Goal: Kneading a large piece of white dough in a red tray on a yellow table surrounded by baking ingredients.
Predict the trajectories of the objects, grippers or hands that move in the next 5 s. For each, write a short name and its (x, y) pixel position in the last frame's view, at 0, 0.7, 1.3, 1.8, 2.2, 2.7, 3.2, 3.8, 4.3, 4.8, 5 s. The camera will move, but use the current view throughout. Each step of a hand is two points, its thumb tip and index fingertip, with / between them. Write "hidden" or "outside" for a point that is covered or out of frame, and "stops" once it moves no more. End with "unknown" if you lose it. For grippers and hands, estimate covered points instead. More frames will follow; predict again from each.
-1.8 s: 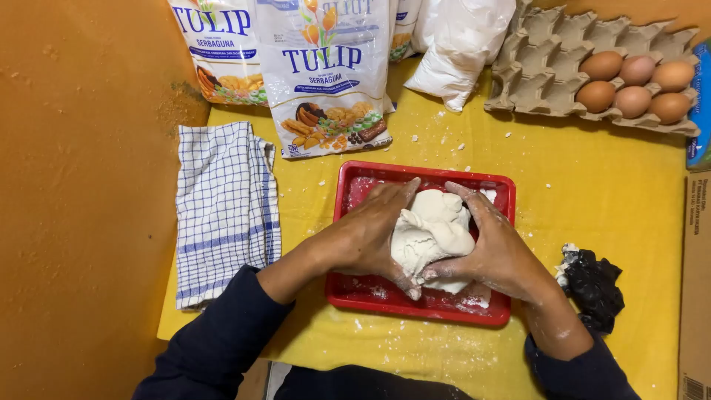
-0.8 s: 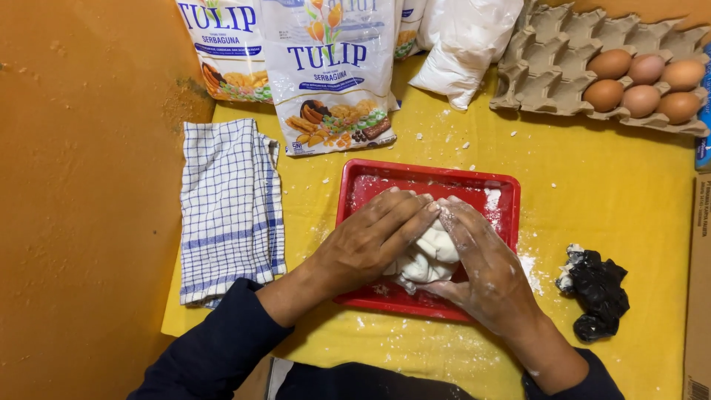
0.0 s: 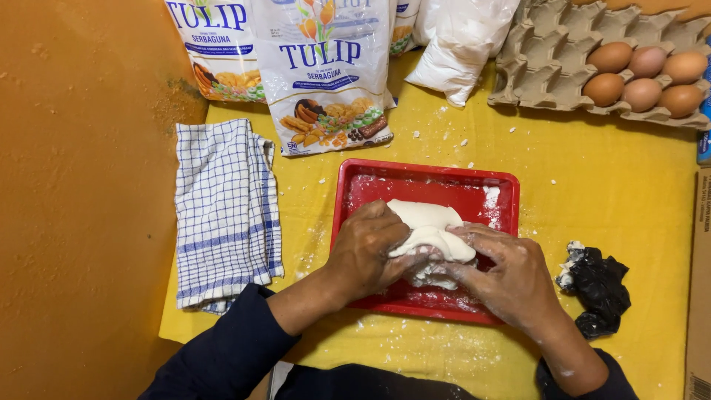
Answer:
white dough: (429, 239) (425, 244) (428, 249) (428, 245) (437, 249) (451, 243) (443, 245) (430, 248) (426, 247) stops
left hand: (433, 254)/(393, 255) (403, 227)/(396, 219) (431, 221)/(404, 218) (416, 288)/(393, 235) (414, 295)/(421, 223) (424, 252)/(460, 174) (431, 229)/(437, 200) (434, 238)/(431, 205) (424, 214)/(416, 207) (412, 202)/(400, 203) (408, 204)/(403, 204)
right hand: (446, 268)/(452, 234) (461, 271)/(465, 227) (468, 233)/(440, 213) (445, 277)/(443, 209) (445, 294)/(441, 218) (458, 277)/(458, 194) (451, 280)/(454, 247) (441, 224)/(438, 205) (442, 211)/(447, 215) (459, 194)/(464, 194) (463, 196)/(450, 195)

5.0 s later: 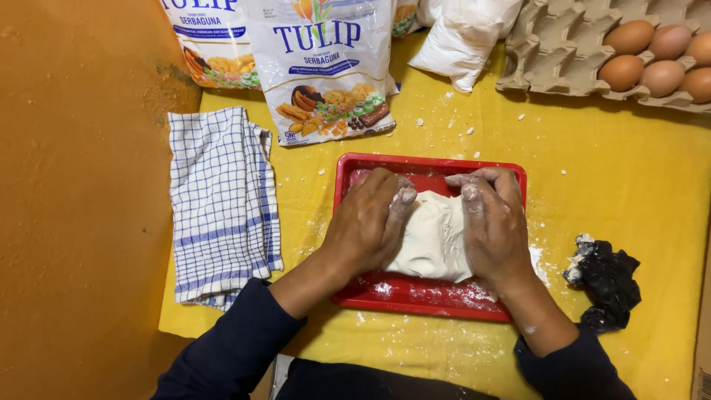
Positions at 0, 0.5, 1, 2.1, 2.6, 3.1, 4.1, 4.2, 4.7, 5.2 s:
white dough: (430, 236) (422, 225) (423, 213) (423, 226) (425, 246) (425, 252) (430, 228) stops
left hand: (410, 197)/(406, 196) (418, 295)/(424, 244) (426, 255)/(425, 200) (402, 270)/(416, 251) (392, 281)/(394, 296) (394, 260)/(396, 224) (401, 205)/(414, 159) (400, 205)/(412, 155) (406, 254)/(434, 221) (408, 270)/(418, 245)
right hand: (469, 189)/(454, 187) (429, 297)/(430, 245) (422, 258)/(429, 203) (438, 314)/(430, 245) (447, 308)/(427, 260) (470, 281)/(471, 251) (460, 199)/(465, 161) (460, 201)/(468, 161) (422, 297)/(432, 217) (434, 293)/(435, 237)

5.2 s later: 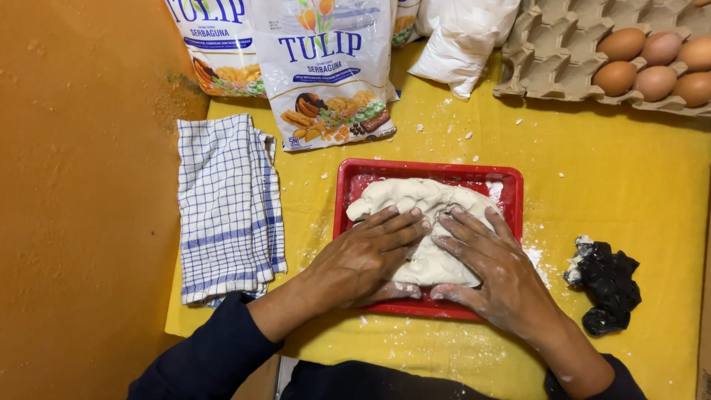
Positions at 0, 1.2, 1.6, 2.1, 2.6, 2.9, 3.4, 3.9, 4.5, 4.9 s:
small clear bag of flour: hidden hidden (466, 40) (467, 20) (444, 69) (447, 74) (448, 85) (440, 85) (464, 74) (474, 32)
left hand: (410, 271)/(419, 246) (445, 190)/(453, 164) (454, 87)/(460, 84) (449, 87)/(448, 79) (423, 75)/(441, 45) (428, 82)/(445, 60) (443, 110)/(456, 65) (443, 108)/(454, 67) (459, 105)/(464, 72) (475, 72)/(463, 31)
right hand: (435, 294)/(435, 238) (504, 215)/(508, 206) (461, 24)/outside outside outside/(499, 7) (500, 60)/(475, 40) (499, 82)/(486, 62) (474, 93)/(464, 57) (521, 46)/(507, 46) (508, 8)/(499, 11)

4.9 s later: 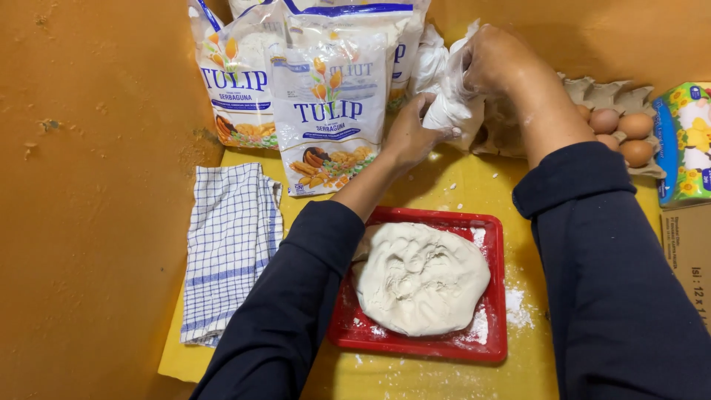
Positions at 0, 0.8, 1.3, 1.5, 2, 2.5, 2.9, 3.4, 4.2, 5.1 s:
small clear bag of flour: (453, 102) (443, 95) (438, 102) stops
left hand: (455, 133)/(444, 101) (424, 127)/(417, 83) (392, 187)/(391, 135) (356, 222)/(355, 176) (341, 224)/(340, 195) (347, 226)/(347, 198) (353, 232)/(355, 204) (366, 240)/(371, 218) (370, 247)/(376, 222) (385, 262)/(378, 266)
right hand: (479, 86)/(472, 87) (454, 62)/(462, 45) (464, 142)/(459, 125) (445, 260)/(434, 246) (439, 234)/(427, 233) (404, 266)/(399, 261) (457, 258)/(442, 255) (446, 296)/(435, 290) (431, 259)/(426, 271) (440, 278)/(446, 284)

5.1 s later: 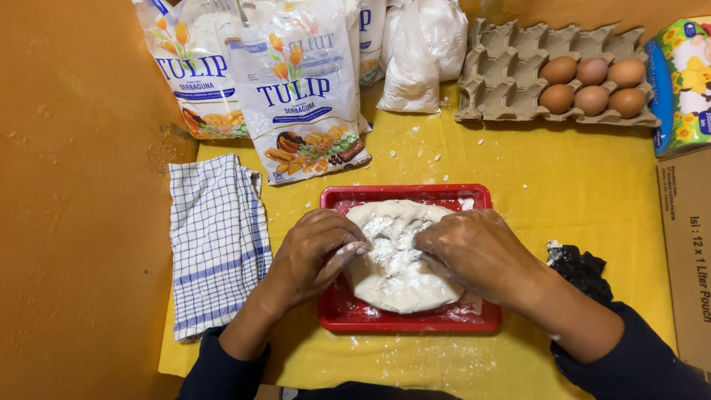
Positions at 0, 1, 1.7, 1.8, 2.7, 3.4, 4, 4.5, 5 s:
white dough: (404, 256) (411, 255) (397, 258) (393, 258) (402, 263) (412, 268) (411, 276) (404, 280) (413, 290)
left hand: (363, 245)/(358, 250) (366, 255)/(354, 226) (373, 247)/(365, 220) (381, 247)/(366, 214) (369, 251)/(379, 234) (388, 286)/(395, 227) (402, 270)/(404, 258) (390, 263)/(402, 244) (390, 322)/(381, 262)
right hand: (424, 257)/(431, 262) (459, 266)/(465, 218) (414, 322)/(418, 244) (397, 339)/(407, 253) (443, 250)/(438, 234) (424, 278)/(420, 234) (394, 288)/(425, 267) (435, 267)/(428, 265) (423, 326)/(428, 241)

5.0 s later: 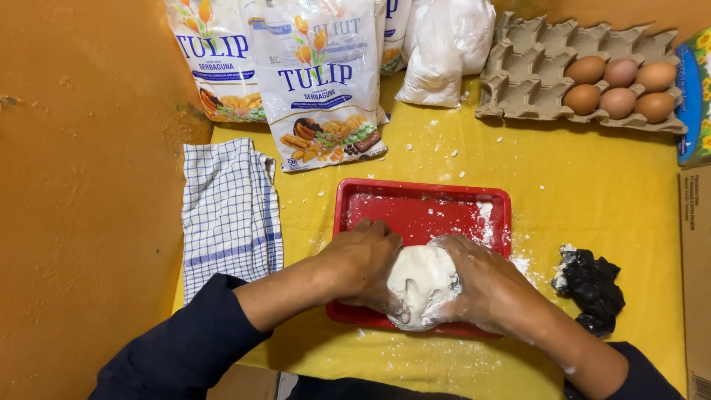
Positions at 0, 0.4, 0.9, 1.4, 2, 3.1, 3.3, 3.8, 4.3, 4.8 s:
white dough: (423, 286) (421, 281) (423, 275) (419, 282) (419, 286) (419, 288) (419, 286) (422, 286) (443, 252) (423, 267)
left hand: (399, 316)/(392, 255) (407, 293)/(405, 257) (400, 281)/(401, 254) (404, 259)/(406, 254) (389, 298)/(399, 256) (368, 307)/(391, 248) (363, 312)/(388, 261) (363, 303)/(382, 251) (405, 262)/(401, 219) (390, 246)/(410, 222)
right hand: (430, 322)/(440, 237) (430, 310)/(436, 238) (420, 294)/(436, 227) (444, 280)/(440, 243) (450, 311)/(432, 242) (471, 324)/(443, 245) (467, 322)/(440, 244) (467, 323)/(441, 249) (495, 305)/(495, 225) (408, 330)/(471, 254)

